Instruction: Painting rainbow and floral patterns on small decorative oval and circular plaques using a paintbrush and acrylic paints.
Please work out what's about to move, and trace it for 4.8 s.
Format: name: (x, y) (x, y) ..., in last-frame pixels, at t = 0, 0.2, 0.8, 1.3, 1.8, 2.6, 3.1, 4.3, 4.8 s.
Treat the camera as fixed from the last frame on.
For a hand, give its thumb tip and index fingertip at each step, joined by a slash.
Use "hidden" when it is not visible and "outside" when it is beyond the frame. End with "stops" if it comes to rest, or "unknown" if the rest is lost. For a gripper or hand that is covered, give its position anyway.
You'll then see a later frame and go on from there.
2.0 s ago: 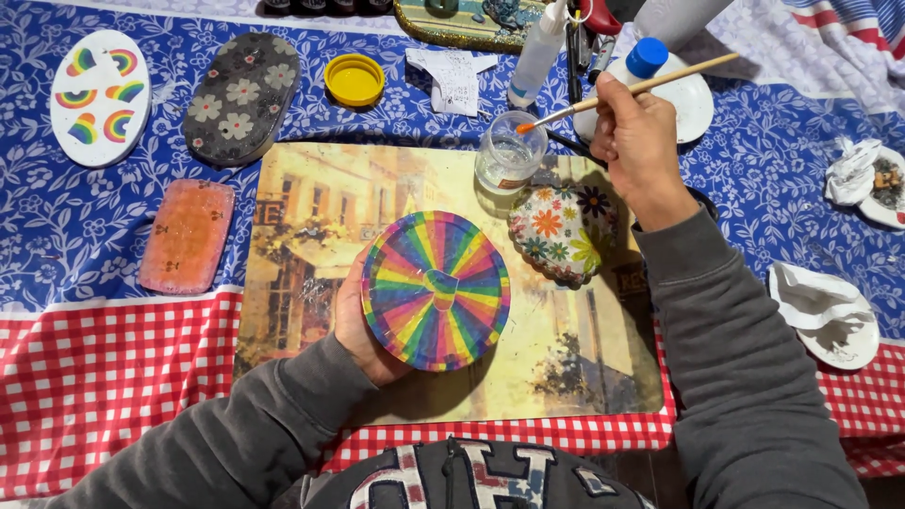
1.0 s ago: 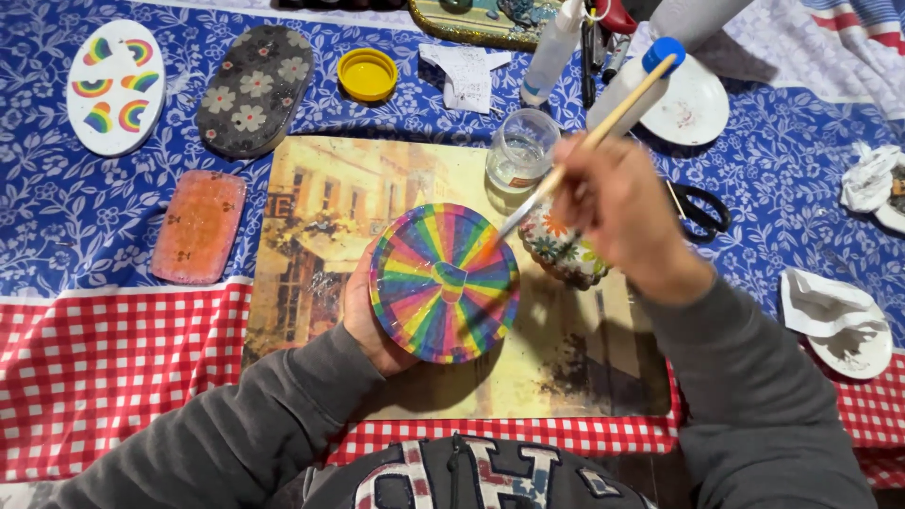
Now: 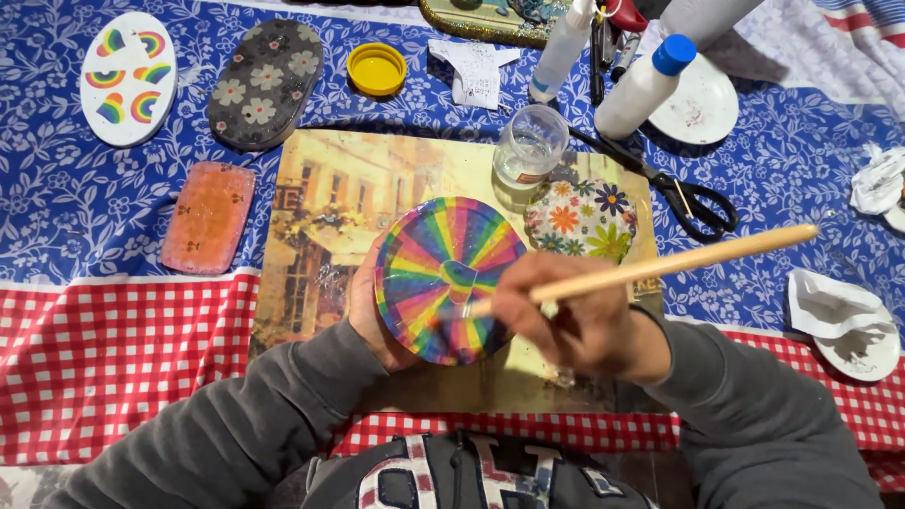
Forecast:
round rainbow-striped plaque: (451, 280) (453, 280) (456, 291) (468, 303) (471, 308) (468, 306) (470, 311) (462, 308) (462, 309)
wooden paintbrush with orange bristles: (594, 281) (623, 254) (580, 301) (596, 263) (606, 207) (651, 176) (638, 184) (692, 148) (666, 175)
left hand: (391, 225)/(459, 226) (393, 227)/(453, 227) (408, 233)/(475, 238) (414, 241)/(480, 249) (422, 244)/(488, 253) (415, 246)/(479, 255) (422, 245)/(485, 252) (404, 245)/(469, 254) (404, 246)/(465, 253)
right hand: (501, 305)/(507, 307) (532, 222)/(541, 219) (490, 292)/(505, 271) (519, 265)/(514, 267) (529, 225)/(525, 227) (578, 176)/(571, 191) (563, 194)/(557, 201) (626, 150)/(618, 178) (578, 191)/(569, 193)

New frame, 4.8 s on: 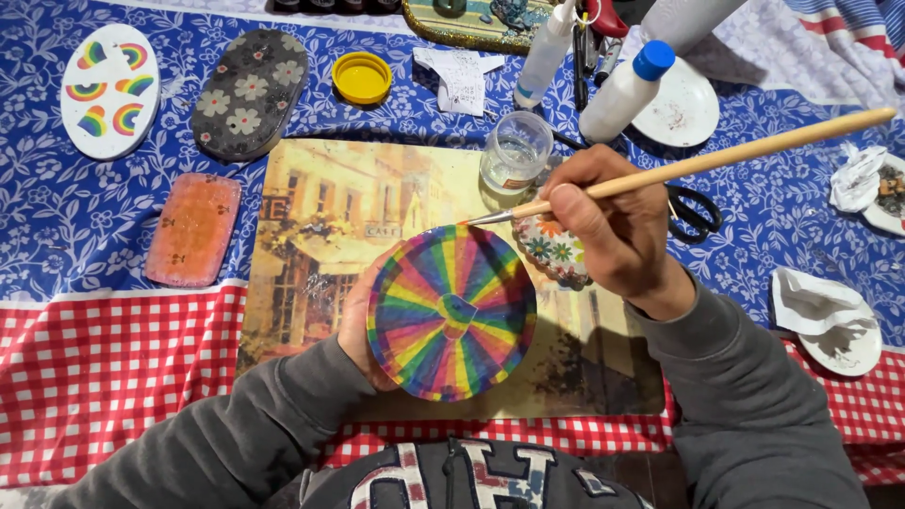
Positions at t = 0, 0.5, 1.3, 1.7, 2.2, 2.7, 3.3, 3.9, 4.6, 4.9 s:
round rainbow-striped plaque: (451, 312) (449, 307) (447, 301) (443, 295) (445, 291) (446, 291) (448, 295) (452, 296) (460, 306) (458, 308)
wooden paintbrush with orange bristles: (651, 177) (678, 172) (629, 216) (609, 289) (582, 275) (563, 302) (544, 313) (542, 262) (575, 245) (596, 223)
left hand: (391, 250)/(453, 256) (390, 250)/(450, 258) (394, 246)/(456, 249) (388, 242)/(453, 246) (390, 235)/(456, 239) (394, 234)/(459, 238) (396, 236)/(459, 244) (404, 239)/(464, 246) (413, 249)/(471, 255) (417, 242)/(475, 252)
right hand: (564, 194)/(555, 195) (581, 200)/(573, 210) (546, 245)/(546, 262) (510, 301)/(519, 309) (493, 305)/(492, 308) (472, 322)/(473, 314) (473, 298)/(474, 283) (482, 308)/(467, 305) (516, 259)/(505, 258) (509, 227)/(508, 227)

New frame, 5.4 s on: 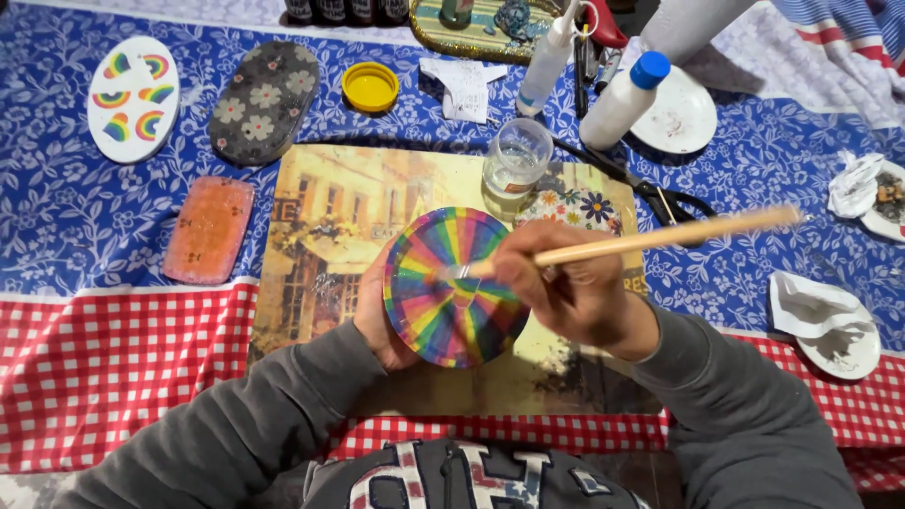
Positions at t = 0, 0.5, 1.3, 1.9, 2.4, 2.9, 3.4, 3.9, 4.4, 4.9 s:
round rainbow-striped plaque: (455, 287) (449, 271) (453, 263) (456, 269) (451, 268) (445, 257) (441, 251) stops
wooden paintbrush with orange bristles: (594, 249) (606, 214) (586, 272) (618, 201) (669, 159) (634, 88) (662, 77) (644, 90) (624, 102) (641, 102)
left hand: (404, 234)/(468, 240) (395, 228)/(457, 229) (398, 222)/(464, 226) (404, 227)/(467, 229) (397, 229)/(455, 226) (390, 229)/(446, 222) (391, 227)/(443, 220) (385, 228)/(435, 218) stops
right hand: (499, 282)/(495, 281) (514, 259)/(512, 258) (494, 300)/(497, 297) (521, 246)/(517, 253) (561, 186)/(563, 199) (576, 91)/(581, 101) (631, 64)/(616, 96) (622, 91)/(613, 97) (605, 91)/(613, 115) (620, 99)/(611, 108)

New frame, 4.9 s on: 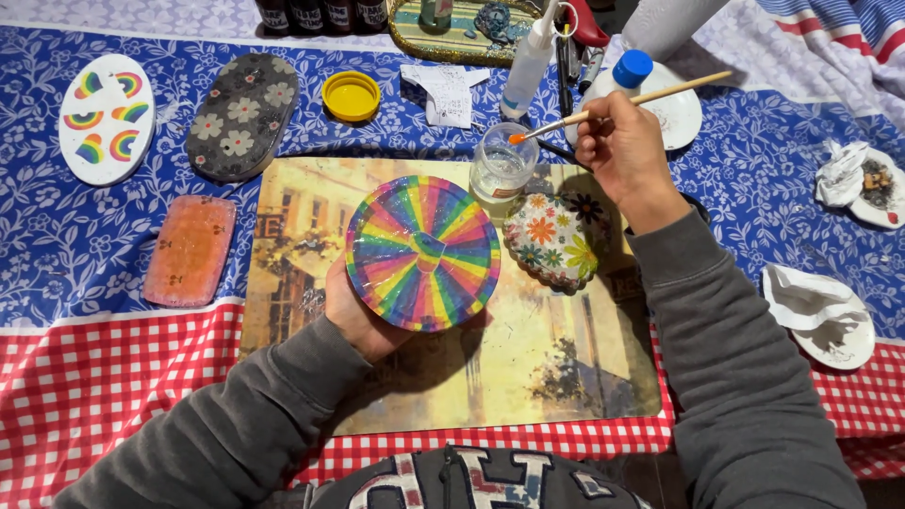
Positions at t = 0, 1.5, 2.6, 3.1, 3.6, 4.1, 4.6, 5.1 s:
wooden paintbrush with orange bristles: (619, 106) (621, 106) (628, 265) (589, 313) (578, 284) (602, 264) (633, 224) (662, 270)
right hand: (599, 104)/(590, 112) (599, 103)/(592, 117) (541, 227)/(540, 223) (503, 292)/(517, 292) (495, 298)/(499, 296) (517, 296)/(521, 295) (539, 255)/(535, 250) (568, 239)/(572, 243)

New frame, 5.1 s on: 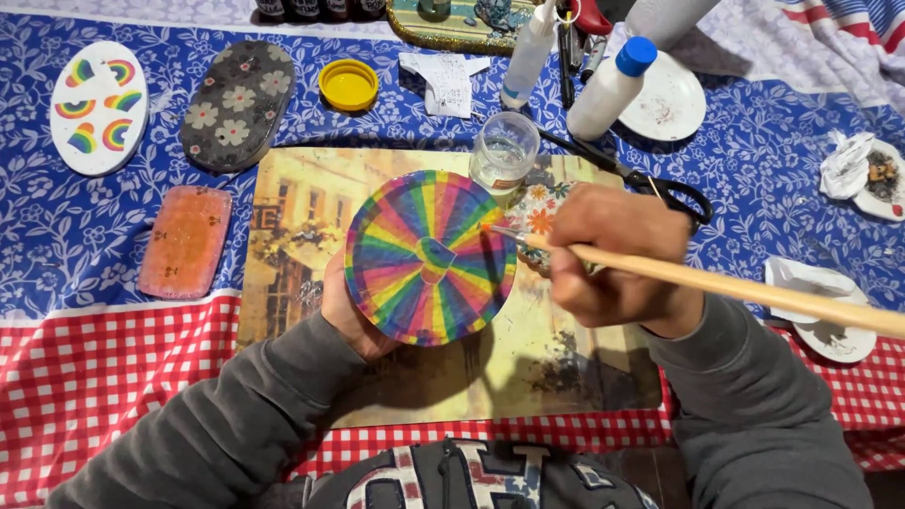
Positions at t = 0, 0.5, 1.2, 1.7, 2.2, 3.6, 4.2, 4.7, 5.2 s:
round rainbow-striped plaque: (430, 257) (438, 281) (433, 270) (437, 275) (435, 272) (424, 255) (430, 257) (436, 264) (442, 264)
wooden paintbrush with orange bristles: (665, 270) (708, 233) (588, 198) (572, 206) (580, 206) (760, 147) (881, 177) (873, 158) (720, 209)
crumpled white tissue: (846, 165) (846, 165) (846, 165) (846, 165) (846, 165) (846, 165) (823, 162) (835, 144) (675, 208)
right hand: (569, 238)/(574, 242) (643, 202)/(627, 183) (536, 236)/(557, 234) (525, 242)/(543, 247) (528, 248)/(546, 251) (665, 119)/(746, 86) (838, 195)/(871, 189) (839, 172)/(856, 167) (695, 224)/(708, 202)

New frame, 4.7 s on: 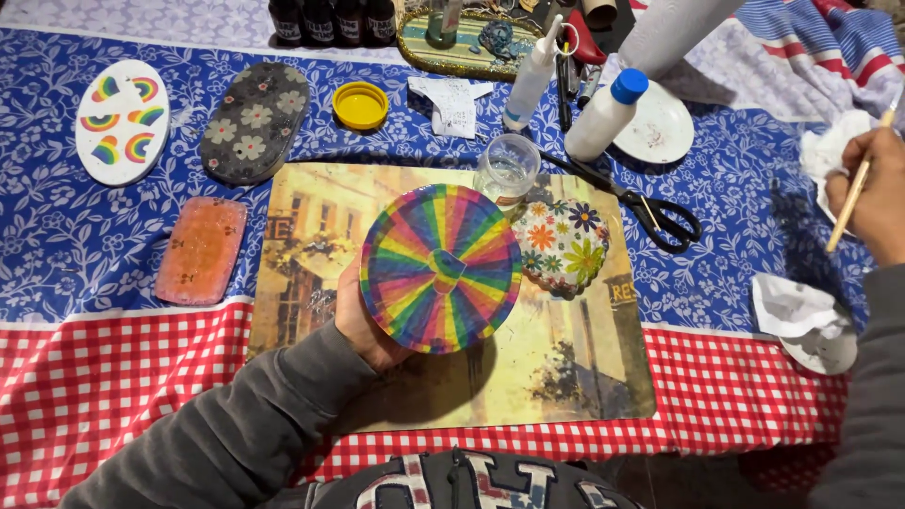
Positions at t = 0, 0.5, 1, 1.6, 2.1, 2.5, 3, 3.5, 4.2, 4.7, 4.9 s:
round rainbow-striped plaque: (441, 269) (446, 270) (440, 269) (444, 272) (443, 276) (444, 279) (440, 275) (437, 266) (429, 259) stops
wooden paintbrush with orange bristles: (865, 167) (718, 216) (703, 259) (664, 244) (665, 240) (657, 201) (588, 130) (636, 114) (623, 128) (621, 129) (615, 134)
crumpled white tissue: (829, 153) (675, 215) (669, 199) stops
right hand: (833, 180)/(849, 176) (694, 230)/(707, 209) (703, 219)/(656, 204) (553, 227)/(557, 223) (552, 226)/(553, 222) (551, 211)/(551, 211) (529, 143)/(540, 143) (584, 119)/(580, 124) (591, 118)/(586, 140) (590, 121)/(583, 133) (596, 117)/(588, 144)

